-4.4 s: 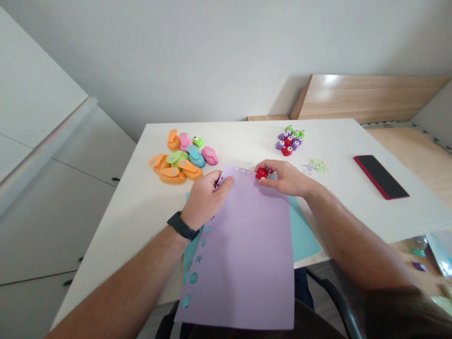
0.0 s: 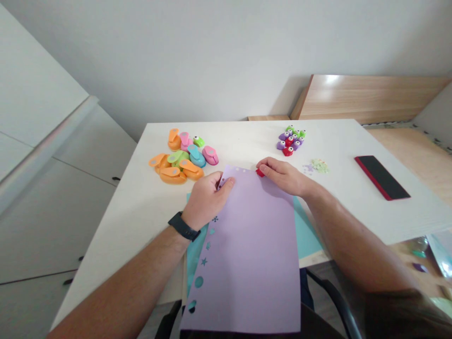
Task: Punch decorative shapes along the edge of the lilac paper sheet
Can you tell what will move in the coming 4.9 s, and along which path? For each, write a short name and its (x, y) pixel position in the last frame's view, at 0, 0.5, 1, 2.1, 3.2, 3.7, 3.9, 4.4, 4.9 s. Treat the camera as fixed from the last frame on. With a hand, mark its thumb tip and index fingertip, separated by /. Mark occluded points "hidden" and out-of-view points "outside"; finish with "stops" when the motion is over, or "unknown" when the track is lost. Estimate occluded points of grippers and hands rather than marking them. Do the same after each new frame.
lilac paper sheet: (249, 250) (249, 250) (249, 250) (250, 251) (248, 253) (248, 254) (248, 254) (250, 258) (252, 262)
red googly-eyed craft punch: (261, 171) (261, 171) (261, 171) (261, 171) (261, 169) (265, 166) (271, 160) (281, 155) (288, 163)
left hand: (233, 179)/(224, 191) (234, 180)/(225, 191) (233, 179)/(225, 191) (233, 180)/(227, 191) (235, 181)/(230, 190) (234, 181)/(229, 191) (233, 181)/(227, 191) (233, 186)/(226, 197) (233, 191)/(224, 199)
right hand: (261, 167)/(258, 172) (262, 165)/(259, 172) (263, 167)/(261, 173) (262, 166)/(259, 171) (262, 164)/(260, 169) (266, 158)/(264, 166) (271, 152)/(271, 161) (281, 145)/(280, 160) (284, 154)/(291, 167)

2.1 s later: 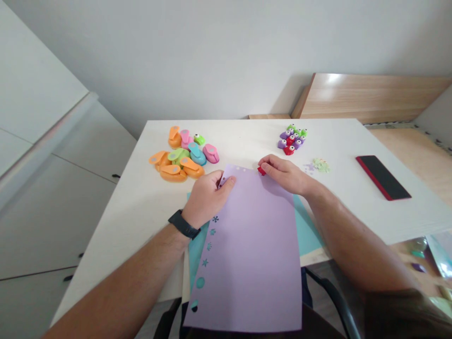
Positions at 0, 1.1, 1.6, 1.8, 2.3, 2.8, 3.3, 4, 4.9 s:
lilac paper sheet: (250, 250) (248, 252) (248, 252) (248, 253) (250, 257) stops
red googly-eyed craft punch: (262, 169) (262, 168) (266, 164) (272, 158) (283, 154) (289, 162) (296, 164) (297, 163) hidden
left hand: (234, 179)/(228, 189) (235, 180)/(230, 189) (235, 180)/(229, 189) (234, 180)/(228, 190) (234, 185)/(227, 195) (234, 190)/(224, 197) stops
right hand: (263, 165)/(260, 170) (263, 163)/(261, 168) (267, 156)/(265, 165) (272, 151)/(272, 160) (282, 144)/(281, 159) (285, 153)/(292, 167) (294, 156)/(302, 167) (249, 181)/(241, 178) (279, 164)/(275, 163)

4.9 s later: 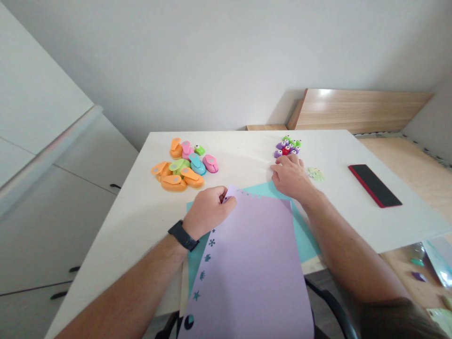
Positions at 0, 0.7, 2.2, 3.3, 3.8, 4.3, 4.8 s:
red googly-eyed craft punch: hidden (293, 170) (288, 164) (288, 165) (288, 165) (281, 161) (280, 156)
right hand: (276, 173)/(272, 172) (293, 173)/(291, 165) (287, 165)/(285, 163) (300, 155)/(298, 159) (294, 155)/(293, 160) (283, 160)/(281, 164) (278, 165)/(279, 158)

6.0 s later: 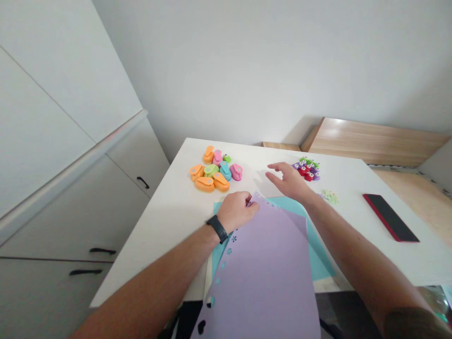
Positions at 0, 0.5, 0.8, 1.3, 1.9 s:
lilac paper sheet: (264, 273) (261, 268) (261, 267) (264, 268) (269, 258)
green googly-eyed craft punch: (227, 158) (226, 157) (232, 152) (272, 177) (291, 183)
left hand: (255, 204)/(248, 210) (253, 204)/(250, 209) (253, 203)/(251, 209) (254, 199)/(248, 205) (254, 192)/(251, 198)
right hand: (268, 174)/(267, 167) (225, 162)/(226, 155) (229, 156)/(230, 152) (273, 183)/(270, 173) (294, 189)/(288, 178)

